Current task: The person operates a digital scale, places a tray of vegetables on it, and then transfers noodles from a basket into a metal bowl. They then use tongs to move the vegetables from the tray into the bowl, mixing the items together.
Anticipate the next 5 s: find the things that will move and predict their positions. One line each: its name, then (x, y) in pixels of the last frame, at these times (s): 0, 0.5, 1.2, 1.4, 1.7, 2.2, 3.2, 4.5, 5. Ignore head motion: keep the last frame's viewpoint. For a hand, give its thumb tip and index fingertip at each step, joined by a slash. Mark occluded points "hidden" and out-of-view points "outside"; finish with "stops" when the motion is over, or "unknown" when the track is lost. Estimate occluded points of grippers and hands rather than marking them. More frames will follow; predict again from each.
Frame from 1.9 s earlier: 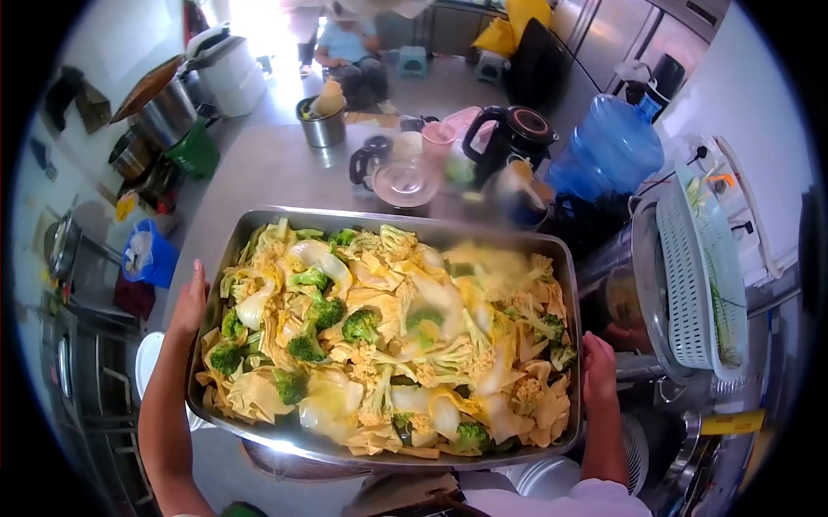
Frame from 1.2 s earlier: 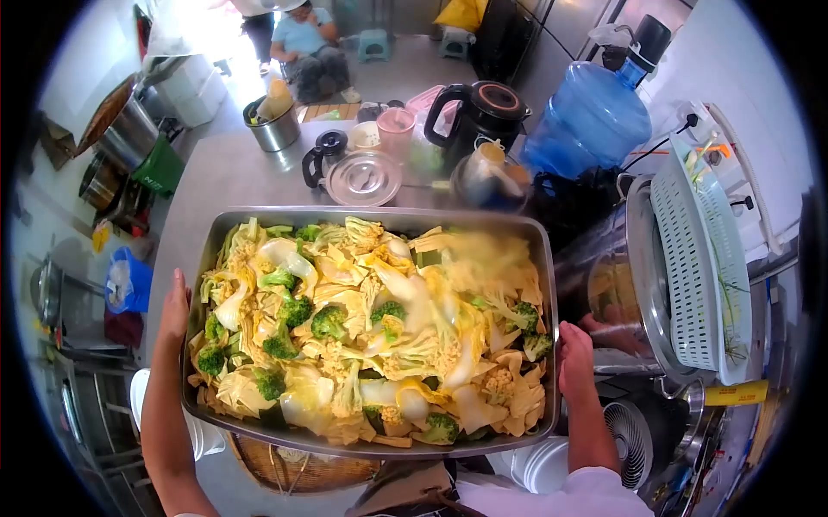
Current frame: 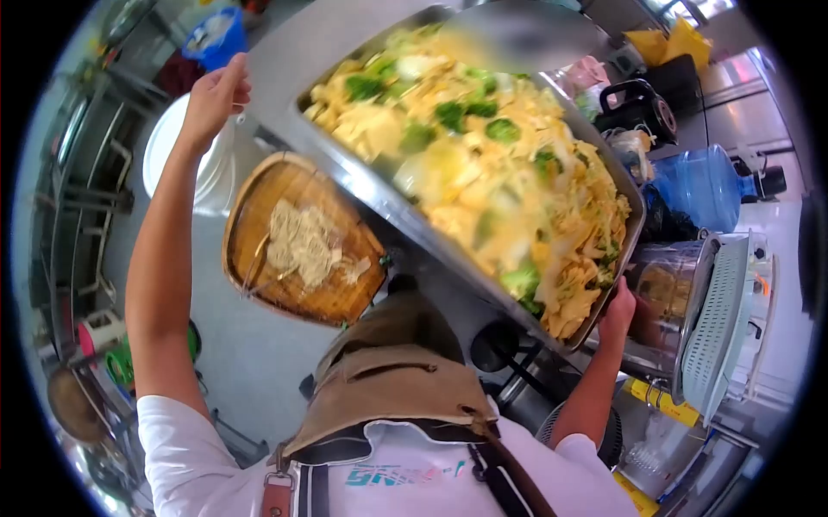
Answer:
metal tray of vegetables: (472, 174) (471, 196) (454, 207) (484, 172) (482, 164) (462, 155) (482, 168) (488, 155) (498, 147)
left hand: (242, 59)/(249, 80) (217, 281)/(229, 294) (295, 303)/(302, 308) (330, 271)/(338, 273) (385, 170)/(392, 169) (412, 144)/(412, 146) (403, 148)/(396, 153) (415, 235)/(431, 235) (407, 241)/(427, 246)
right hand: (623, 279)/(609, 277) (606, 303)/(613, 295) (595, 317)/(585, 324) (619, 289)/(619, 292) (614, 269)/(604, 262) (626, 268)/(608, 261) (621, 274)/(609, 257) (606, 269)/(582, 249) (629, 266)/(605, 244)

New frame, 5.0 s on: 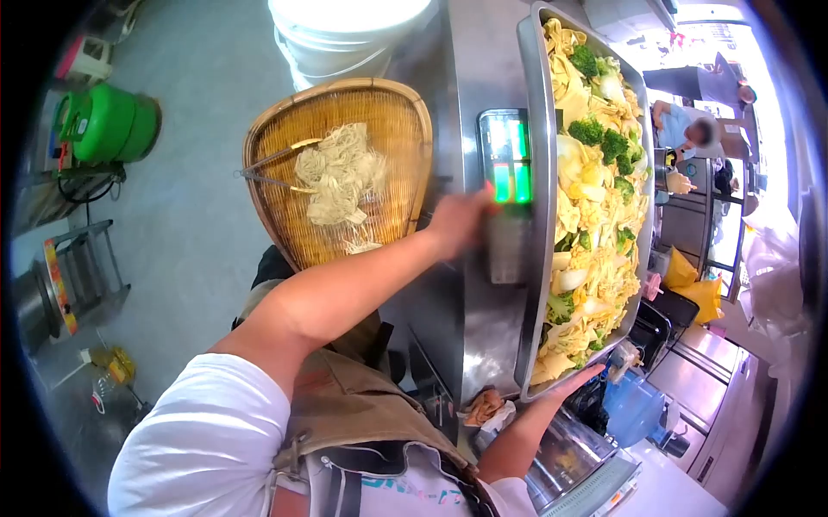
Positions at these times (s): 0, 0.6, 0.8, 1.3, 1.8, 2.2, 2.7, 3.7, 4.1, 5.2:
metal tongs with yellow tips: (278, 169) (278, 169) (278, 169) (278, 169) (278, 169) (278, 169) (274, 161) (264, 140) (262, 97) (274, 126)
white plastic bucket with lid: (343, 32) (343, 32) (343, 32) (343, 32) (343, 32) (343, 32) (343, 32) (357, 14) (364, 7) outside
left hand: (484, 192)/(486, 214) (216, 202)/(223, 207) (203, 221)/(208, 230) (212, 289)/(217, 279) (172, 293)/(175, 303) (150, 252)/(150, 260) (112, 108)/(112, 110) outside outside outside
right hand: (600, 366)/(589, 338) (487, 394)/(471, 389) (389, 376)/(389, 372) (338, 369)/(336, 373) (355, 313)/(357, 307) (300, 226)/(297, 229) (277, 166)/(285, 178) (258, 134)/(248, 145) (260, 93)/(254, 104) (289, 121)/(286, 138)

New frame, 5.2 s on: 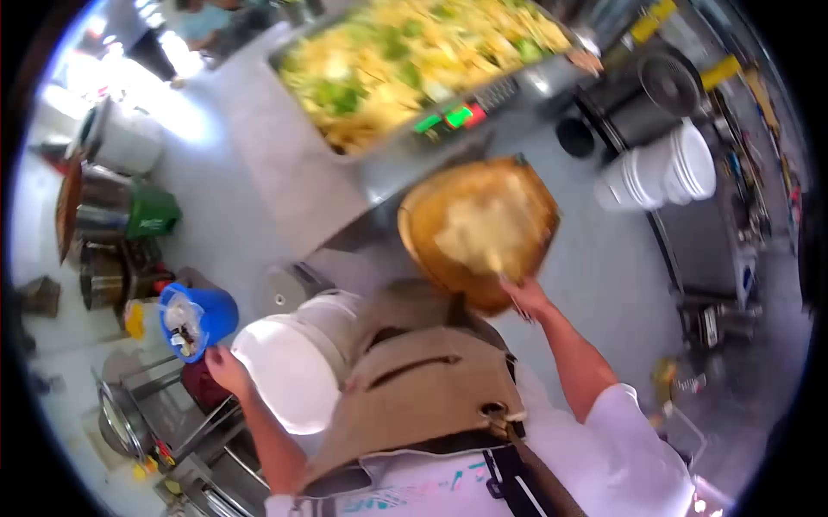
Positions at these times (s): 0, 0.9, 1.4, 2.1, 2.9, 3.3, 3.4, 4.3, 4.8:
metal tray of vegetables: (420, 62) (407, 78) (406, 86) (400, 79) (404, 77) stops
metal tongs with yellow tips: (514, 292) (338, 112) (369, 60) (405, 10) (403, 10) (388, 10) (333, 91) (322, 59) (408, 0)
left hand: (223, 349)/(211, 350) (290, 103)/(305, 118) (294, 110)/(306, 129) (290, 109)/(307, 122) (288, 107)/(303, 122) (285, 109)/(300, 127) stops
right hand: (503, 285)/(507, 283) (384, 108)/(378, 54) (382, 98)/(379, 75) (436, 19)/outside (431, 16)/(426, 10) (415, 18)/outside (365, 78)/(355, 31) (354, 77)/(350, 53) (427, 10)/outside

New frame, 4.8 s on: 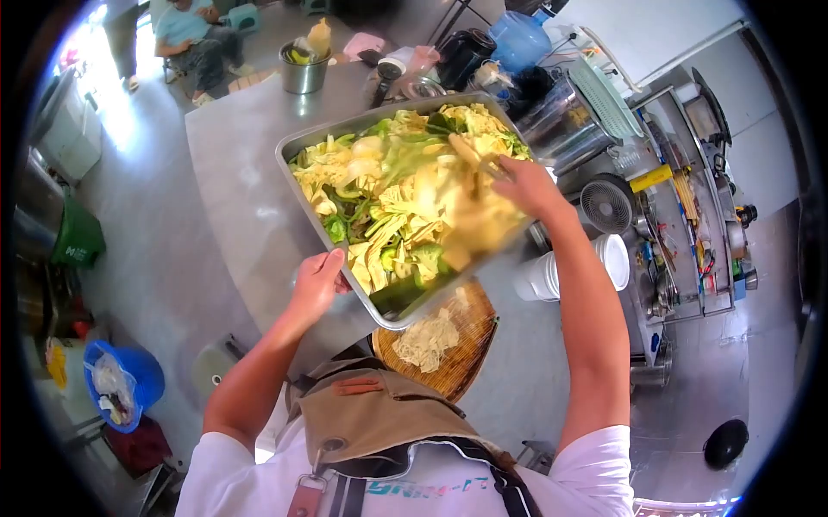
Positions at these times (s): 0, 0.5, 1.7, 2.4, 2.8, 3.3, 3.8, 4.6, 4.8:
metal tongs with yellow tips: (481, 165) (372, 221) (455, 149) (356, 212) (332, 177) (416, 158) (477, 190) (346, 188) (368, 177)
right hand: (499, 189)/(503, 162) (418, 217)/(411, 173) (468, 172)/(469, 154) (381, 226)/(395, 190) (352, 193)/(360, 184) (452, 187)/(446, 162) (500, 206)/(505, 167) (376, 214)/(369, 185) (402, 199)/(394, 174)

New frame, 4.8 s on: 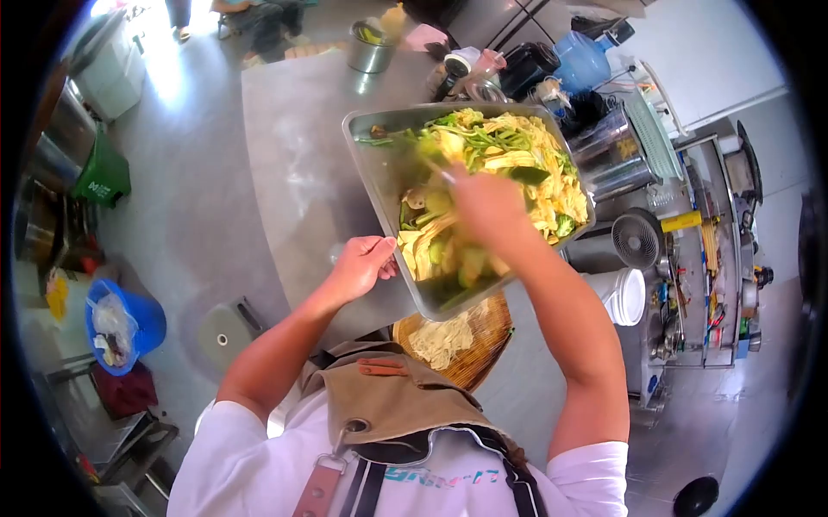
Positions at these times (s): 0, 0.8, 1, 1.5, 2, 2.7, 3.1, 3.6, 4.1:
metal tongs with yellow tips: (437, 168) (571, 166) (563, 182) (455, 289) (491, 237) (530, 197) (430, 219) (501, 185) (572, 176)
right hand: (468, 196)/(463, 170) (572, 190)/(576, 176) (578, 210)/(586, 203) (474, 305)/(498, 256) (517, 256)/(523, 222) (550, 225)/(560, 188) (465, 239)/(455, 199) (523, 223)/(529, 188) (582, 198)/(593, 172)

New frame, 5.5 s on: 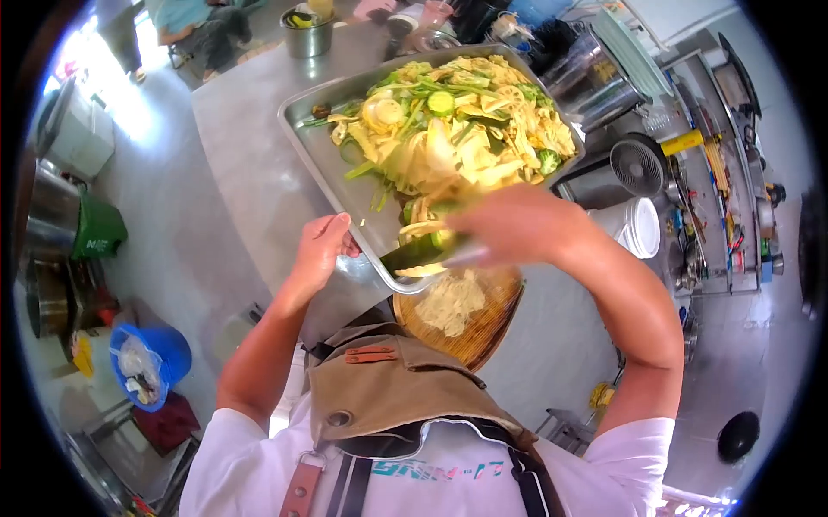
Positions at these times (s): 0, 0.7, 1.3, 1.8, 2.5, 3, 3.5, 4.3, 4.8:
metal tongs with yellow tips: (440, 258) (468, 241) (419, 247) (457, 247) (431, 244) (416, 246) (423, 228) (414, 229) (544, 125)
right hand: (483, 250)/(475, 233) (514, 249)/(524, 224) (483, 266)/(477, 254) (495, 253)/(516, 232) (465, 267)/(473, 241) (453, 268)/(458, 235) (462, 263)/(461, 232) (449, 259)/(432, 232) (559, 158)/(551, 150)

